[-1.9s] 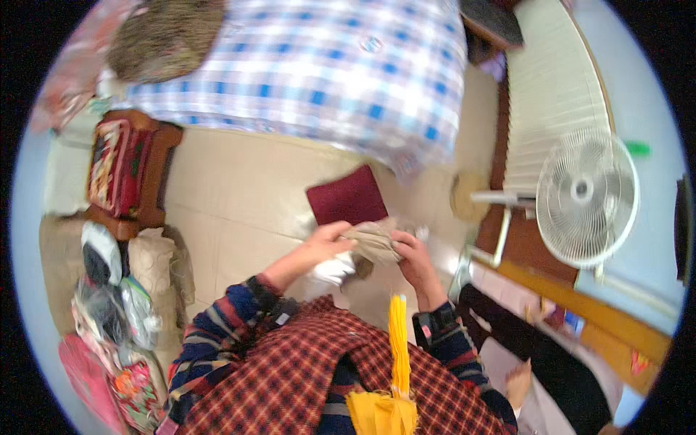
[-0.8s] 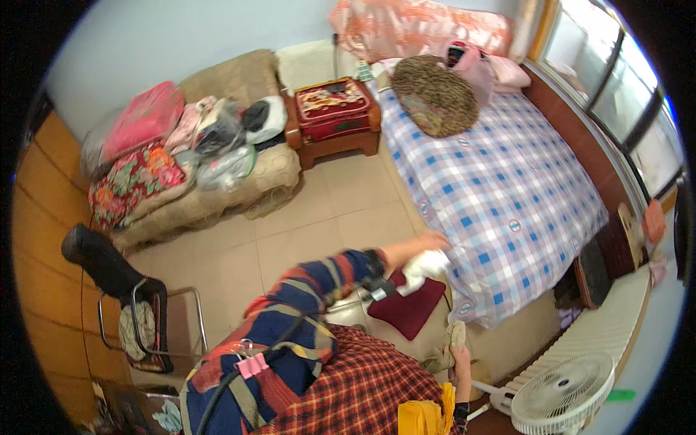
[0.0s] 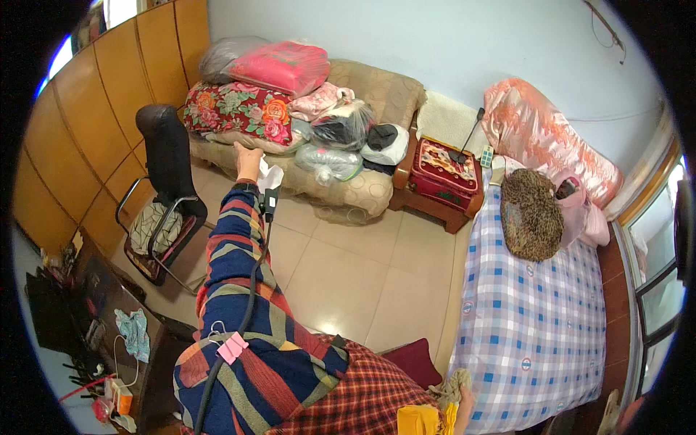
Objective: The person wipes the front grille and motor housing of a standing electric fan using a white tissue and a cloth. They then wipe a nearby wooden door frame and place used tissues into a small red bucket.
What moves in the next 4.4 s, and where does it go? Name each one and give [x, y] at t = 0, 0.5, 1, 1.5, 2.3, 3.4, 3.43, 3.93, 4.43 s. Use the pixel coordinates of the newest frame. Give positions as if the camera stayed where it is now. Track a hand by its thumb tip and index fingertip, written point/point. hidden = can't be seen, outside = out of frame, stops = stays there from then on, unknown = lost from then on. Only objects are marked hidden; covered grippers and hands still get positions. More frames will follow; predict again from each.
beige cleaning cloth: [451, 388] [452, 395] outside hidden hidden hidden hidden hidden hidden
large white tissue: [270, 176] [478, 302] [412, 365] [387, 366] outside outside outside outside outside
left hand: [256, 150]/[245, 143] [509, 305]/[520, 286] [427, 375]/[427, 378] [406, 370]/[407, 371] outside unknown
right hand: [465, 386]/[463, 378] [465, 399]/[471, 389] outside unknown

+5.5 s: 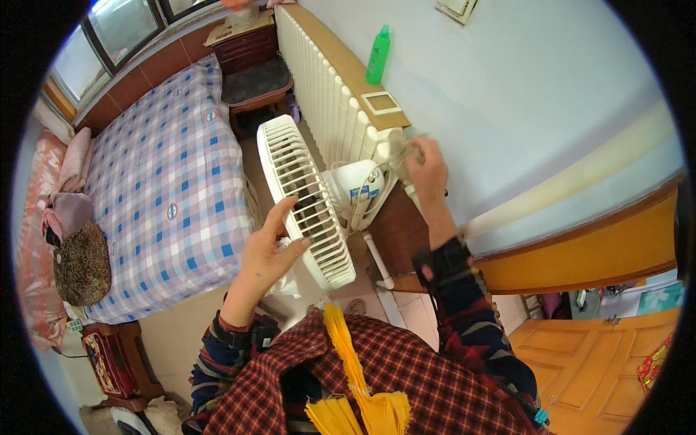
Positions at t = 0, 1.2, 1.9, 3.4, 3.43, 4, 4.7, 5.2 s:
beige cleaning cloth: [400, 154] [418, 180] [414, 206] [589, 195] [588, 197] [577, 202] [409, 324] [420, 353]
large white tissue: [285, 287] [264, 265] [307, 387] [286, 421] [288, 422] [287, 406] [295, 376] [278, 332]
left hand: [307, 242]/[291, 198] [255, 228]/[245, 202] [298, 366]/[297, 360] [274, 403]/[272, 398] [276, 404]/[273, 399] [274, 386]/[272, 380] [274, 363]/[279, 361] [269, 337]/[268, 334]
right hand: [400, 160]/[401, 150] [431, 190]/[422, 177] [424, 205]/[413, 193] [586, 202]/[590, 184] [586, 204]/[589, 186] [579, 213]/[581, 195] [412, 323]/[402, 313] [419, 354]/[417, 345]

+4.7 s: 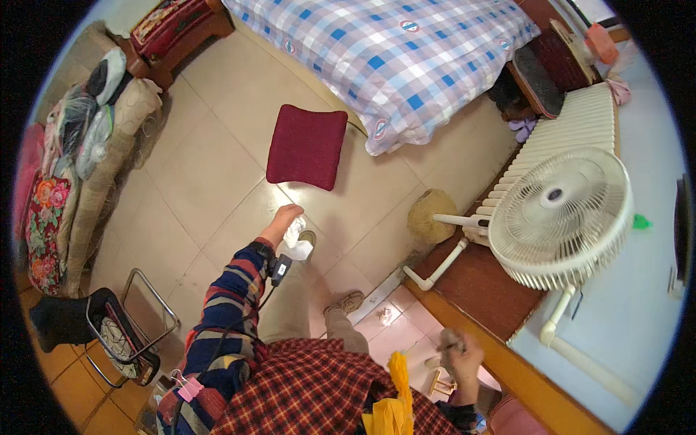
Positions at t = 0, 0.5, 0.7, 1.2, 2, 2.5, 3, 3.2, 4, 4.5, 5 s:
beige cleaning cloth: [449, 345] [392, 359] [385, 358] [448, 324] [454, 354] [447, 361] [441, 364] [430, 359] [448, 374] [443, 385] [438, 387]
large white tissue: [296, 238] [322, 191] [316, 187] [293, 217] [306, 335] [306, 330] [311, 330] [315, 340] [441, 360] [441, 373] [439, 373]
stool with maroon cushion: [307, 147] [306, 147] [308, 143] [311, 190] [318, 291] [314, 297] [292, 288] [306, 305] [304, 289] stops
white standing electric fan: [559, 217] [559, 217] [559, 217] [559, 217] [559, 217] [559, 217] [559, 217] [559, 217] [559, 217] [528, 174] [501, 160]
left hand: [302, 208]/[305, 212] [312, 182]/[312, 180] [314, 187]/[311, 177] [289, 194]/[296, 203] [299, 313]/[299, 323] [296, 312]/[299, 318] [294, 318]/[298, 319] [308, 325]/[308, 321] [525, 263]/[519, 233] [515, 231]/[510, 206] [515, 216]/[510, 201]
right hand: [452, 347]/[457, 333] [392, 360]/[397, 351] [388, 358]/[392, 350] [448, 328]/[475, 304] [452, 358]/[468, 328] [449, 363]/[450, 344] [440, 366]/[437, 353] [427, 364]/[428, 337] [445, 369]/[443, 361] [442, 382]/[441, 373] [439, 383]/[440, 376]

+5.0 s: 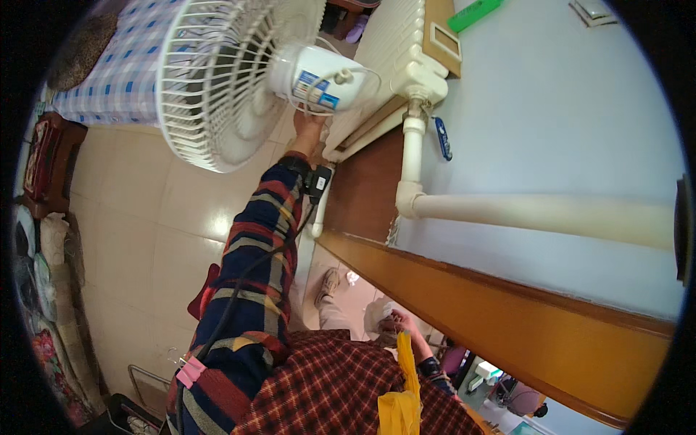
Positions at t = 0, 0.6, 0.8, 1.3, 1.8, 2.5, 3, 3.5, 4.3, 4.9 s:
beige cleaning cloth: [387, 331] [394, 323] [390, 322] [387, 302] [413, 299] [386, 286] [363, 295] [339, 270] [296, 247] [323, 255]
large white tissue: [378, 315] [377, 307] [372, 305] [365, 288] [393, 292] [358, 274] [327, 278] [299, 247] [260, 228] [290, 244]
white standing electric fan: [261, 74] [209, 98] [215, 96] [170, 132] [171, 114] [158, 128] [158, 128] [155, 132] [154, 133] [149, 132]
left hand: [326, 109]/[317, 100] [281, 134]/[270, 118] [249, 167]/[238, 151] [217, 198]/[202, 182] [236, 207]/[213, 193] [181, 235]/[171, 219] [184, 191]/[166, 173] [160, 185]/[160, 185] [165, 159]/[157, 168] [154, 130]/[152, 130]
right hand: [384, 326]/[383, 317] [386, 314]/[384, 307] [380, 312]/[377, 303] [370, 299]/[367, 292] [399, 297]/[396, 291] [370, 286]/[361, 270] [347, 285]/[337, 271] [320, 255]/[313, 243] [276, 238]/[278, 217] [302, 251]/[307, 238]

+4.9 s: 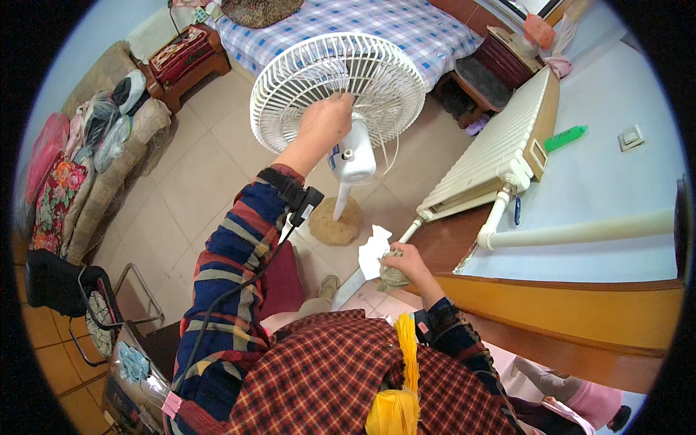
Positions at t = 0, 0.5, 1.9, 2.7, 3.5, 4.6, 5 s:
beige cleaning cloth: [393, 273] [396, 292] [381, 258] [386, 277] [393, 281] [404, 268] [403, 269]
large white tissue: [374, 251] [377, 270] [332, 239] [360, 240] [374, 242] [270, 124] [286, 76]
left hand: [348, 110]/[345, 109] [338, 125]/[344, 114] [330, 212]/[350, 206] [343, 217]/[345, 215] [369, 255]/[367, 228] [257, 122]/[259, 114] [287, 84]/[283, 70]
right hand: [381, 260]/[387, 256] [385, 278]/[389, 272] [376, 229]/[373, 229] [376, 251]/[374, 235] [385, 257]/[383, 240] [402, 238]/[399, 232] [400, 240]/[397, 236]

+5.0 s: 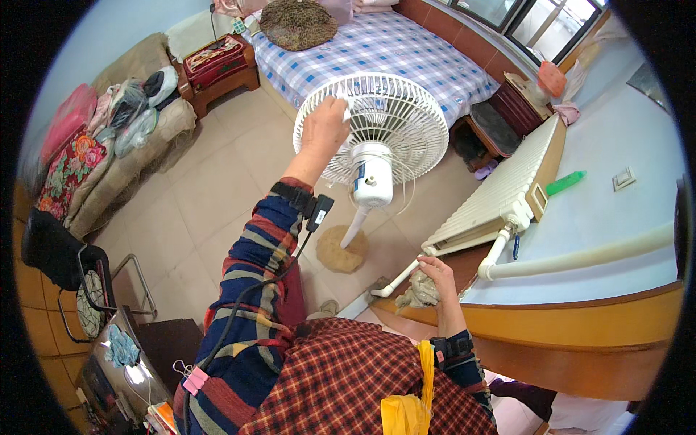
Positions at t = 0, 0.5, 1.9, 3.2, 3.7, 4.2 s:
beige cleaning cloth: [420, 289] [419, 288] [414, 306] [404, 384] [427, 370] [422, 360]
large white tissue: [346, 112] [363, 99] [329, 229] [423, 231] [398, 253] [350, 295]
white standing electric fan: [371, 138] [371, 138] [371, 138] [412, 155] [457, 161] [457, 161]
left hand: [345, 120]/[345, 107] [356, 108]/[354, 93] [334, 211]/[327, 206] [424, 215]/[420, 208] [404, 239]/[407, 230] [352, 282]/[358, 280]
right hand: [420, 264]/[417, 261] [421, 263]/[417, 259] [411, 282]/[407, 290] [410, 368]/[405, 375] [426, 357]/[423, 363] [413, 354]/[411, 351]

